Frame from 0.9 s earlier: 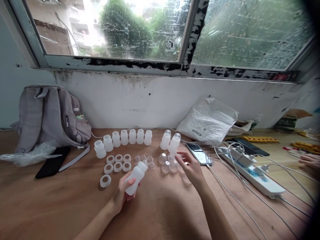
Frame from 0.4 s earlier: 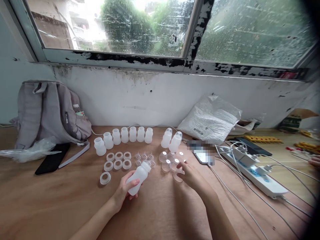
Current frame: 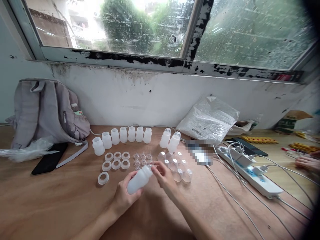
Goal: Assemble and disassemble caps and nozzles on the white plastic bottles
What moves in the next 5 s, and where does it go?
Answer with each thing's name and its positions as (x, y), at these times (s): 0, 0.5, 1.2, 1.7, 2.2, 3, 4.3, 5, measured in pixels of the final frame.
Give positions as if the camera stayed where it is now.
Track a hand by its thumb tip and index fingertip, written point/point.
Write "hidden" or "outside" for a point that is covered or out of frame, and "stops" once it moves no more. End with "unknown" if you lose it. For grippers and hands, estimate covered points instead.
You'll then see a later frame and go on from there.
white plastic bottle: (138, 181) (142, 190) (133, 184) (139, 188) (136, 179) (137, 175) (153, 139) (156, 138)
white screw ring with clear nozzle: (148, 171) (156, 178) (145, 167) (151, 173) (155, 166) (143, 183) stops
left hand: (142, 188)/(140, 173) (147, 201)/(146, 181) (132, 180)/(138, 182) (140, 186)/(142, 187) (132, 174)/(139, 176) (136, 180)/(134, 167) (123, 169)/(130, 167) (139, 188)/(140, 180)
right hand: (153, 166)/(152, 167) (149, 172)/(154, 178) (155, 167)/(152, 168) (156, 165)/(157, 170) (162, 162)/(160, 162) (150, 170)/(150, 163) (156, 134)/(157, 132) (142, 182)/(142, 178)

